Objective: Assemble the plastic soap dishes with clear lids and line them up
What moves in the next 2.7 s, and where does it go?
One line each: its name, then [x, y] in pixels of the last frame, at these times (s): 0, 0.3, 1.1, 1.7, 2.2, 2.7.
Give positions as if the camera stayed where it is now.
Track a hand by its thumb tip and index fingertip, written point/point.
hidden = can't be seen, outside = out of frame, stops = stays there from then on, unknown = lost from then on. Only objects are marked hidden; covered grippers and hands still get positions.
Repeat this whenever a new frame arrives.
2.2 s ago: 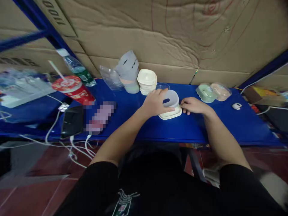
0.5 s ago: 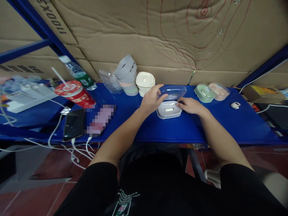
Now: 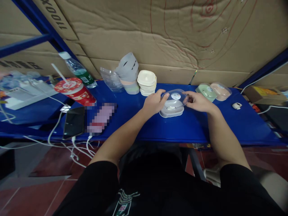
gray slotted soap dish insert: [172, 109] [172, 108] [172, 107] [188, 92] [192, 90] [191, 89]
clear plastic lid: [174, 98] [173, 105] [173, 105] [188, 91] [192, 88] [192, 87]
cream soap dish base: [147, 78] [147, 78] [147, 78] [147, 78] [147, 78] [154, 76]
left hand: [168, 94]/[165, 93] [166, 99]/[163, 102] [166, 98]/[162, 102] [169, 100]/[161, 94] [159, 91]/[150, 80] [156, 88]/[155, 83]
right hand: [183, 104]/[179, 95] [181, 114]/[179, 106] [178, 114]/[176, 93] [184, 100]/[191, 86] [184, 99]/[189, 88] [179, 98]/[184, 82]

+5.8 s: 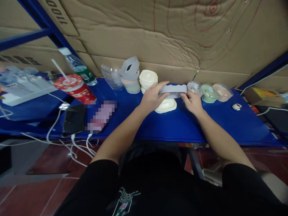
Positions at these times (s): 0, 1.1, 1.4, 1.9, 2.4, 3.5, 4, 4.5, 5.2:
cream soap dish base: [166, 106] [168, 110] [168, 111] [168, 113] [168, 113] [168, 113] [168, 114] [168, 114] hidden
gray slotted soap dish insert: [173, 91] [168, 102] [168, 104] [168, 105] [168, 106] [168, 106] [168, 106] [168, 106] [172, 104]
clear plastic lid: hidden hidden [111, 74] [111, 74] [114, 73] [114, 61] [174, 85] [170, 99] [172, 102]
left hand: [170, 93]/[169, 83] [160, 98]/[157, 101] [162, 99]/[159, 98] [117, 72]/[111, 65] [117, 77]/[114, 73] [112, 63]/[112, 66] [164, 80]/[158, 81] [163, 92]/[161, 94] [169, 99]/[161, 98]

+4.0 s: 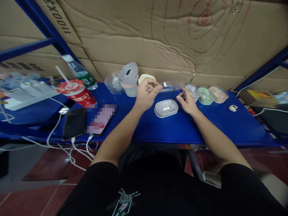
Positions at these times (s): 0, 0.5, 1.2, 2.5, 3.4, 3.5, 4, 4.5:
gray slotted soap dish insert: [192, 93] [192, 93] [192, 93] [192, 93] [199, 92] [200, 92] [202, 94] [202, 94]
clear plastic lid: [192, 91] [192, 91] [192, 91] [192, 91] [199, 90] [200, 90] [202, 92] [202, 92]
gray slotted soap dish insert: [166, 108] [166, 108] [170, 106] [179, 94] [184, 91] [186, 91] [185, 91] [188, 92]
clear plastic lid: [171, 88] [168, 101] [170, 105] [179, 92] [184, 90] [186, 90] [185, 90] [188, 91]
cream soap dish base: [147, 79] [147, 79] [147, 79] [147, 82] [147, 83] [147, 81] [155, 83] [165, 110]
green soap dish with clear lid: [206, 95] [206, 95] [206, 95] [206, 95] [213, 95] [215, 96] stops
peach soap dish with clear lid: [219, 94] [219, 94] [219, 94] [219, 94] [226, 96] [228, 96] stops
left hand: [161, 83]/[156, 85] [161, 94]/[159, 96] [167, 101]/[160, 101] [150, 92]/[150, 87] [149, 92]/[150, 88] [149, 92]/[149, 88] [151, 86]/[151, 85] [157, 88]/[153, 86]
right hand: [177, 96]/[178, 89] [174, 98]/[180, 108] [176, 96]/[180, 96] [179, 102]/[177, 93] [184, 97]/[185, 90] [184, 97]/[187, 90] [179, 96]/[185, 84] [170, 103]/[169, 101]

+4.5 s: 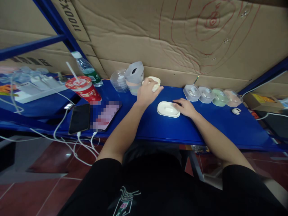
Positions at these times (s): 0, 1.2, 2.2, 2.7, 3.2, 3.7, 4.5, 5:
cream soap dish base: [168, 109] [168, 110] [170, 115] [170, 115] [168, 115] [168, 115] [168, 114] hidden
gray slotted soap dish insert: [135, 71] [136, 67] [170, 108] stops
clear plastic lid: [119, 79] [119, 79] [119, 79] [119, 79] [119, 79] [119, 78] [175, 90] [170, 105]
left hand: [161, 88]/[157, 85] [139, 75]/[133, 70] [165, 100]/[160, 103] [164, 100]/[163, 102] [134, 72]/[135, 70] [123, 83]/[121, 80] [164, 84]/[164, 84] [165, 98]/[159, 102]
right hand: [173, 103]/[172, 102] [173, 106]/[172, 102] [175, 107]/[186, 112] [175, 104]/[182, 113] [174, 104]/[182, 113] [175, 104]/[181, 113] [187, 94]/[182, 95] [176, 98]/[181, 108]

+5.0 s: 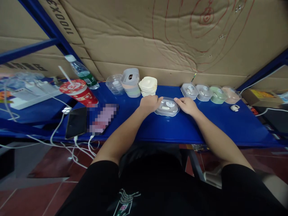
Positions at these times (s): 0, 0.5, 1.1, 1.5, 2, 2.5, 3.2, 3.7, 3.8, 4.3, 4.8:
gray slotted soap dish insert: [167, 107] [167, 107] [170, 108] [169, 108] [170, 103] [173, 91] stops
clear plastic lid: [167, 105] [167, 105] [170, 105] [170, 105] [170, 102] [173, 89] stops
cream soap dish base: [148, 84] [148, 84] [148, 84] [148, 84] [148, 84] [148, 83] [157, 78] [159, 106] [157, 111] [154, 113] [154, 114]
gray slotted soap dish insert: [130, 77] [130, 77] [130, 77] [130, 77] [130, 77] [130, 77] [130, 77] [130, 77] [130, 77] [129, 76] [150, 76]
left hand: [162, 98]/[157, 102] [160, 99]/[156, 102] [166, 99]/[160, 104] [167, 101]/[160, 103] [162, 93]/[161, 97] [154, 93]/[149, 86] [153, 86]/[151, 83] [154, 97]/[151, 98] [155, 100]/[151, 101] [135, 85]/[135, 81] [145, 83]/[145, 86]
right hand: [173, 97]/[179, 107] [172, 97]/[177, 104] [174, 97]/[172, 100] [172, 105]/[171, 100] [173, 107]/[171, 101] [173, 101]/[174, 93] [171, 92]/[172, 80] [164, 98]/[166, 99] [162, 105]/[164, 105] [160, 107]/[161, 103] [166, 97]/[171, 84]

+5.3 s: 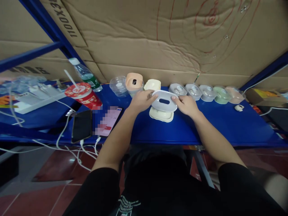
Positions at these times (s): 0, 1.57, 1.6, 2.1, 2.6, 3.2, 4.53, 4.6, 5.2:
gray slotted soap dish insert: [164, 101] [161, 110] [161, 110] [161, 110] [161, 111] [165, 108] [168, 94] stops
clear plastic lid: [118, 85] [117, 63] [123, 64] [164, 97] [161, 108] [165, 105] [168, 92] stops
cream soap dish base: [153, 85] [153, 85] [153, 85] [153, 85] [153, 85] [153, 85] [159, 84] [160, 85] [164, 110]
left hand: [158, 96]/[155, 97] [117, 73]/[116, 76] [120, 73]/[119, 75] [155, 92]/[155, 95] [157, 102]/[151, 107] [160, 104]/[157, 108] [152, 95]/[152, 91] [154, 94]/[152, 91] [154, 106]/[149, 110]
right hand: [171, 98]/[176, 106] [168, 100]/[173, 105] [169, 98]/[173, 102] [173, 93]/[177, 106] [165, 108]/[175, 117] [170, 98]/[172, 105] [170, 100]/[173, 89] [172, 98]/[175, 87] [169, 104]/[176, 111]

